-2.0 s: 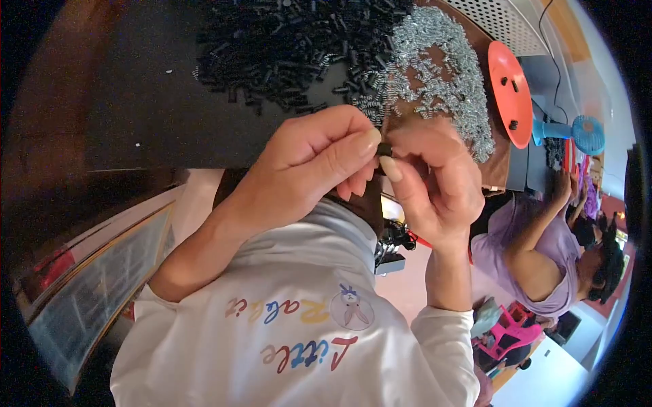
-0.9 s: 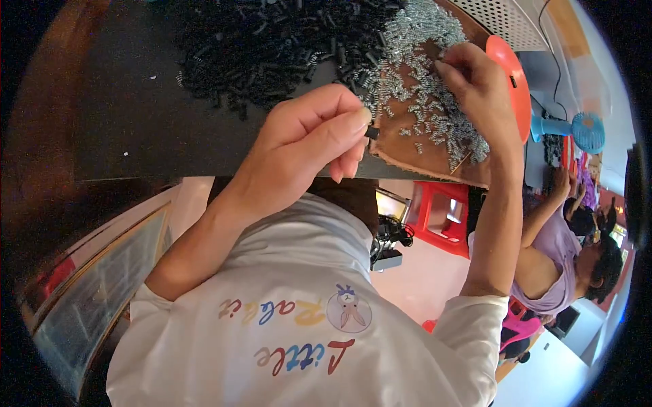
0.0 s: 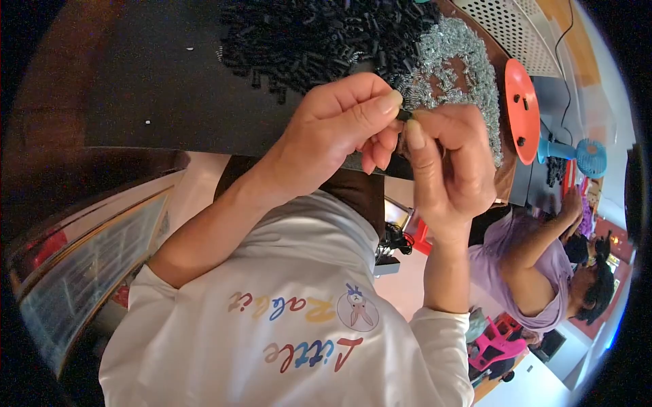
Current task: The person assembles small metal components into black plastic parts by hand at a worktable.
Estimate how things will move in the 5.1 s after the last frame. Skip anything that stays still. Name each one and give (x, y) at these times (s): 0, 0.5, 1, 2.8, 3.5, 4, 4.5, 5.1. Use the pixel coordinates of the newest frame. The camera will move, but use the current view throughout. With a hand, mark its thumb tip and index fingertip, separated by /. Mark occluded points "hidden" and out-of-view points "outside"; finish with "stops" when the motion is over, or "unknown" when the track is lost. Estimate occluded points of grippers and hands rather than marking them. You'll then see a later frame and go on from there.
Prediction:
black plastic tube housing: (403, 115) (359, 100) (306, 87) (414, 142) (416, 148) (414, 147) (414, 155) (411, 167)
black plastic plunger: hidden hidden (377, 78) (432, 155) (430, 159) (432, 167) (426, 168) (421, 177)
left hand: (386, 97)/(399, 112) (370, 145)/(378, 162) (267, 72)/(301, 83) (404, 127)/(410, 139) (403, 135)/(408, 141) (402, 134)/(410, 140) (403, 141)/(406, 152) (405, 150)/(401, 163)
right hand: (410, 127)/(422, 123) (438, 117)/(438, 105) (390, 90)/(392, 79) (427, 165)/(442, 156) (421, 165)/(436, 161) (415, 175)/(442, 163) (411, 179)/(434, 173) (405, 185)/(429, 177)

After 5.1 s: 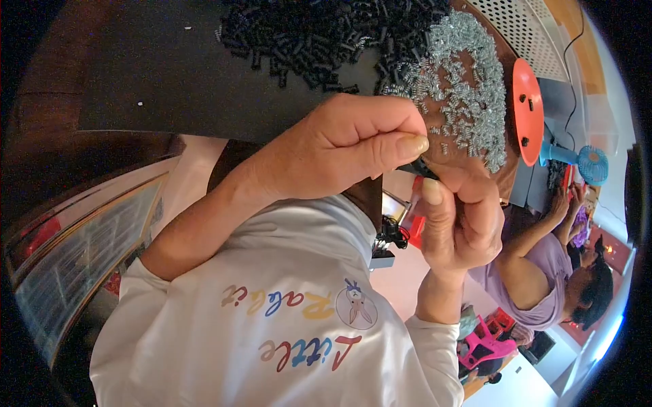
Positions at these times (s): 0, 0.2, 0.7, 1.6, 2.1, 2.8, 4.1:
left hand: (415, 146)/(409, 159) (416, 147)/(412, 158) (415, 138)/(415, 146) (418, 141)/(418, 150) (421, 141)/(418, 149) (421, 141)/(418, 151) (418, 141)/(417, 145)
right hand: (412, 183)/(438, 175) (408, 185)/(435, 178) (418, 173)/(440, 164) (424, 175)/(439, 171) (415, 179)/(437, 172) (422, 173)/(435, 171) (423, 173)/(439, 169)

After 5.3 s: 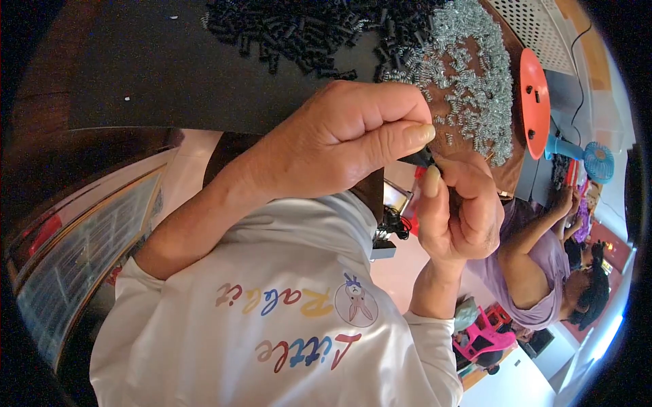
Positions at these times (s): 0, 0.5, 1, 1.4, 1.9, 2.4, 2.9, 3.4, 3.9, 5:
black plastic tube housing: (425, 154) (423, 158) (420, 160) (410, 160) (437, 189) hidden hidden hidden hidden hidden
black plastic plunger: (431, 163) (426, 167) (420, 172) (406, 168) (433, 199) hidden hidden hidden hidden hidden
left hand: (421, 138)/(416, 144) (421, 142)/(413, 145) (429, 134)/(417, 145) (431, 133)/(394, 156) (410, 181)/(375, 202) (415, 187)/(380, 215) (435, 183)/(391, 177) (452, 195)/(405, 183) (446, 190)/(396, 177) (443, 191)/(407, 179)
right hand: (425, 168)/(439, 167) (420, 170)/(434, 169) (398, 176)/(433, 105) (372, 159)/(422, 136) (393, 205)/(445, 172) (550, 123)/(551, 115) (417, 60)/(404, 38) (410, 83)/(403, 66) (409, 79)/(410, 65) (412, 31)/(400, 18)

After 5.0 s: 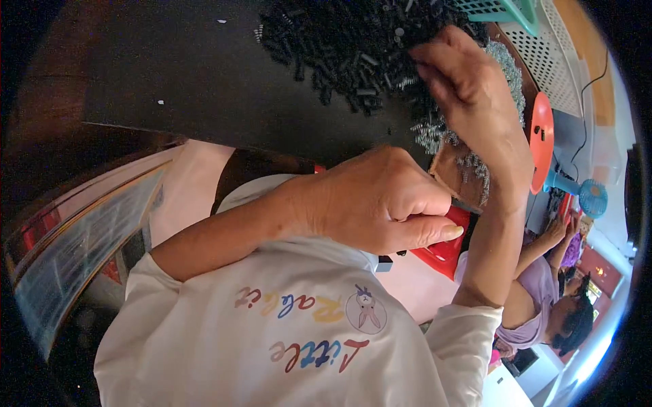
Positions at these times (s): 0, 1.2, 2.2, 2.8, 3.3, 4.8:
black plastic tube housing: hidden hidden (412, 258) (404, 256) (398, 254) hidden
left hand: (446, 236)/(415, 221) (444, 226)/(402, 216) (397, 262)/(388, 269) (394, 284)/(394, 272) (387, 256)/(386, 249) (417, 219)/(416, 209)
right hand: (434, 70)/(425, 55) (427, 49)/(429, 37) (399, 267)/(414, 245) (452, 267)/(461, 258) (474, 136)/(480, 123) (457, 207)/(463, 194)

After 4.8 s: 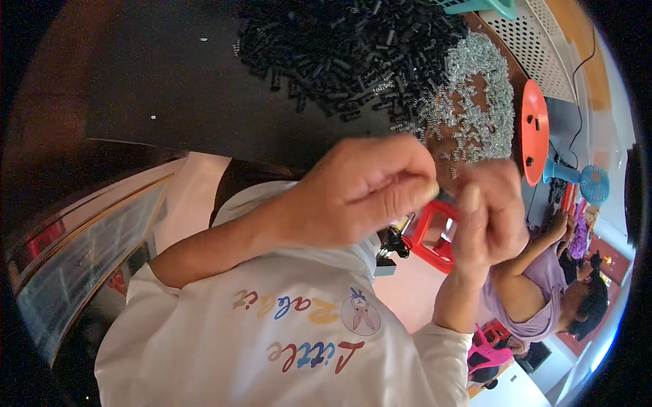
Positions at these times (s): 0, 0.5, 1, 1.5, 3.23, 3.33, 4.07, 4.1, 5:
black plastic tube housing: hidden hidden hidden (430, 137) (433, 177) (434, 178) (428, 179) (427, 179) (423, 179)
black plastic plunger: hidden hidden hidden (443, 135) (444, 192) (444, 192) (438, 192) (437, 192) (431, 192)
left hand: (425, 194)/(423, 188) (426, 201)/(424, 191) (398, 189)/(401, 188) (420, 132)/(421, 144) (434, 153)/(421, 172) (435, 154)/(419, 174) (431, 157)/(414, 177) (432, 156)/(415, 176) (424, 148)/(415, 172)
right hand: (461, 183)/(466, 169) (419, 106)/(416, 88) (413, 108)/(423, 100) (450, 146)/(458, 132) (430, 204)/(456, 186) unknown

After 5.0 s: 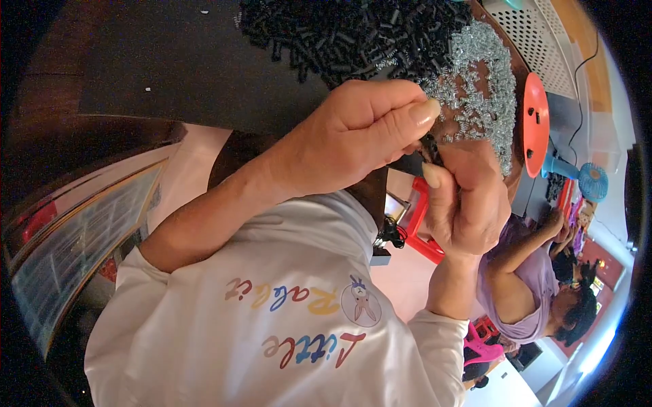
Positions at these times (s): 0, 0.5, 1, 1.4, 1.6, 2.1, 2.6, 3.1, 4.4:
black plastic tube housing: (428, 141) (426, 167) (425, 165) (426, 169) (429, 169) (424, 162) (429, 156) hidden hidden
black plastic plunger: (436, 158) (436, 181) (434, 178) (434, 179) (430, 181) hidden hidden hidden hidden
left hand: (430, 109)/(420, 136) (434, 142)/(413, 160) (433, 144)/(412, 154) (433, 148)/(408, 158) (441, 150)/(413, 166) (443, 133)/(406, 164) (450, 125)/(410, 167) (443, 152)/(392, 173) (445, 199)/(392, 185)
right hand: (410, 167)/(440, 148) (418, 192)/(442, 176) (420, 189)/(443, 178) (413, 191)/(440, 174) (410, 192)/(444, 147) (389, 174)/(431, 131) (395, 155)/(438, 150) (552, 138)/(547, 139) (381, 55)/(375, 42)

